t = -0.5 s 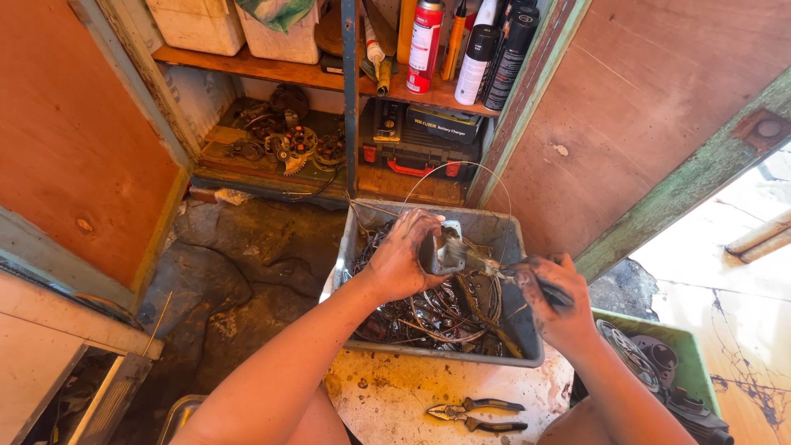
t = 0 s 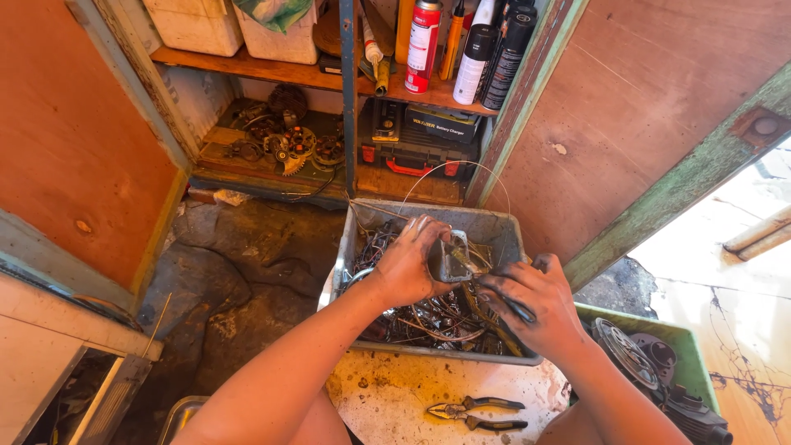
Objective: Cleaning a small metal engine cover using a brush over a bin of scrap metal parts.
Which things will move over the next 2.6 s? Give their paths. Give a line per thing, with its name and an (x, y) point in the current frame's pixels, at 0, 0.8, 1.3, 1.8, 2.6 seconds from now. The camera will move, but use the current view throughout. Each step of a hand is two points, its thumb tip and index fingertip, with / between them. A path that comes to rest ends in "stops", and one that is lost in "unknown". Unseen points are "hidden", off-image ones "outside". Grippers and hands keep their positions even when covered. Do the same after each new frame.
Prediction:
small metal engine cover: (450, 257) (447, 259) (450, 261) (455, 267) (471, 272)
black-handled cleaning brush: (493, 286) (491, 273) (500, 280) (502, 294) (514, 315)
left hand: (458, 290)/(447, 241) (457, 291)/(441, 239) (464, 290)/(445, 239) (461, 302)/(443, 244) (476, 300)/(459, 258)
right hand: (483, 294)/(479, 288) (484, 283)/(488, 278) (491, 288)/(494, 282) (495, 299)/(492, 299) (509, 338)/(505, 282)

